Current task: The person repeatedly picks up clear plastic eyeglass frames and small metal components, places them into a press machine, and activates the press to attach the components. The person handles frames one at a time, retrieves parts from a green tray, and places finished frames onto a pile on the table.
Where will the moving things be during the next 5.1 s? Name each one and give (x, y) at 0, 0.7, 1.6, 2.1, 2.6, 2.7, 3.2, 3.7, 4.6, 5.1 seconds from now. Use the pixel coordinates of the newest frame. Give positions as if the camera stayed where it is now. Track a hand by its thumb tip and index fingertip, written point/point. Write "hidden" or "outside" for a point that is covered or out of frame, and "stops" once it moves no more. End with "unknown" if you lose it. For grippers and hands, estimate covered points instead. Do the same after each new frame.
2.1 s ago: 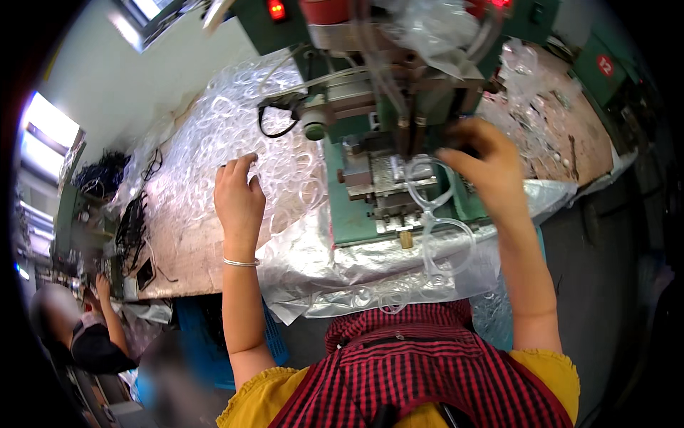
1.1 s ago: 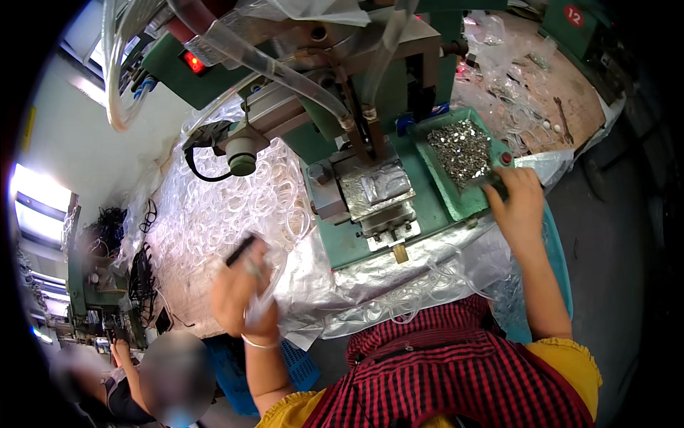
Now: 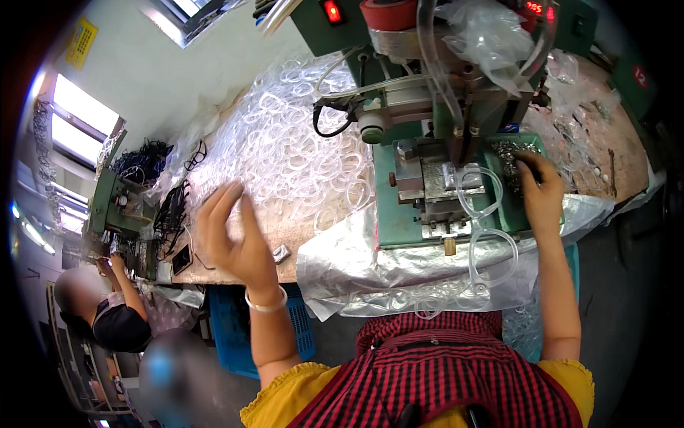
clear plastic eyeglass frame: hidden hidden (421, 206) (480, 223) (475, 225) (475, 225) (475, 225) (475, 225) hidden hidden
left hand: (243, 197)/(243, 188) (319, 174)/(324, 179) (407, 205)/(422, 196) (467, 199)/(488, 218) (297, 215)/(301, 221) (249, 176)/(243, 174) (281, 164)/(278, 156) (318, 189)/(313, 189) (469, 233)/(468, 242) (336, 258)/(331, 250)
right hand: (523, 166)/(522, 154) (518, 201)/(517, 180) (484, 188)/(485, 149) (526, 161)/(529, 157) (526, 175)/(523, 167) (527, 171)/(525, 162) (560, 219)/(561, 211) (471, 161)/(471, 135) (520, 181)/(522, 172) (547, 174)/(548, 168)

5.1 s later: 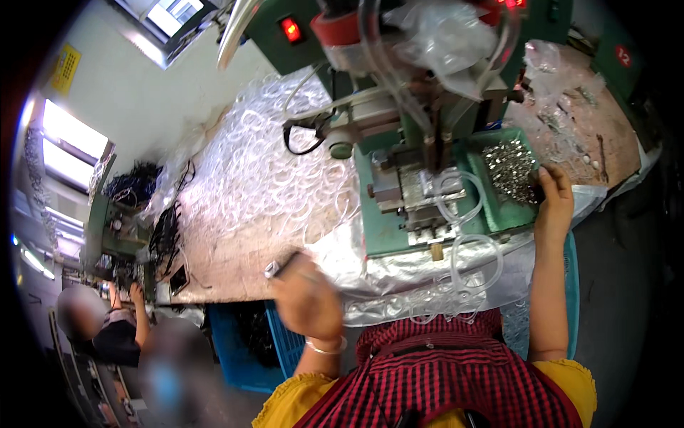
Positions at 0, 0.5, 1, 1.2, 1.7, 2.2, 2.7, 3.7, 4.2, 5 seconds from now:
clear plastic eyeglass frame: hidden hidden hidden hidden (355, 215) (463, 228) (455, 229) (455, 229) hidden hidden
clear plastic eyeglass frame: hidden hidden hidden hidden hidden hidden hidden hidden (400, 235) (449, 226)
left hand: (323, 271)/(316, 264) (328, 186)/(319, 191) (280, 188)/(276, 192) (277, 207)/(280, 209) (384, 208)/(375, 204) (450, 248)/(453, 244) (226, 228)/(219, 217) (308, 211)/(301, 209) (392, 228)/(390, 231) (313, 208)/(315, 196)
right hand: (534, 168)/(535, 161) (515, 181)/(516, 173) (474, 180)/(478, 149) (444, 173)/(450, 138) (456, 191)/(453, 141) (515, 192)/(521, 179) (505, 162)/(502, 154) (445, 168)/(454, 124) (465, 176)/(463, 130) (522, 167)/(524, 160)

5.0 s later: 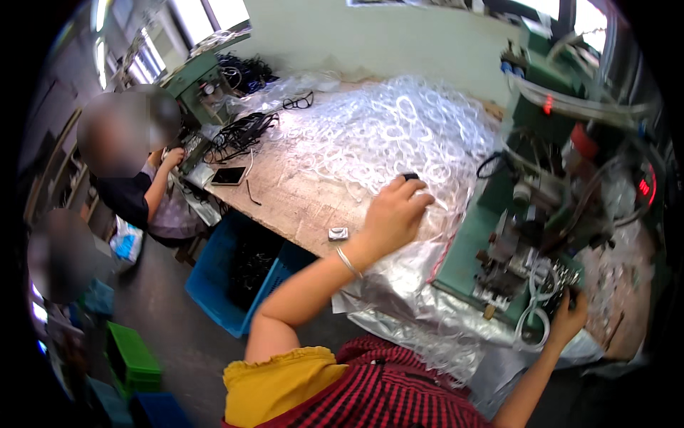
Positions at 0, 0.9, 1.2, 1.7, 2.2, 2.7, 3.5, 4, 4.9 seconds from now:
clear plastic eyeglass frame: hidden hidden (432, 229) (513, 281) (533, 303) (532, 301) (532, 301) (532, 301) hidden
left hand: (421, 214)/(431, 207) (419, 175)/(419, 175) (420, 199)/(436, 209) (533, 258)/(525, 278) (541, 280)/(546, 317) (464, 280)/(468, 279) (389, 219)/(385, 209) (417, 219)/(412, 223) (522, 311)/(520, 309)
right hand: (568, 293)/(572, 289) (561, 285)/(568, 277) (546, 267)/(558, 250) (540, 294)/(561, 263) (567, 285)/(570, 284) (562, 287)/(566, 282) (563, 317)/(567, 311) (544, 259)/(559, 237) (559, 309)/(570, 299)

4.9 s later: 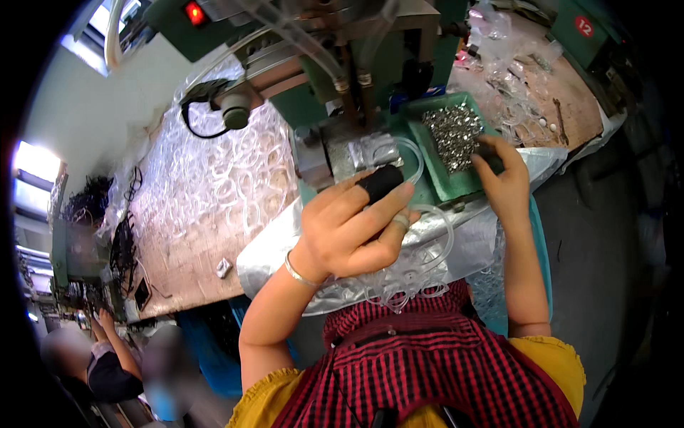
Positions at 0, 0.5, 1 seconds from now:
left hand: (410, 212)/(394, 222) (316, 325)/(298, 295) (268, 242)/(277, 228)
right hand: (476, 158)/(481, 140) (465, 142)/(465, 134) (488, 163)/(488, 154)

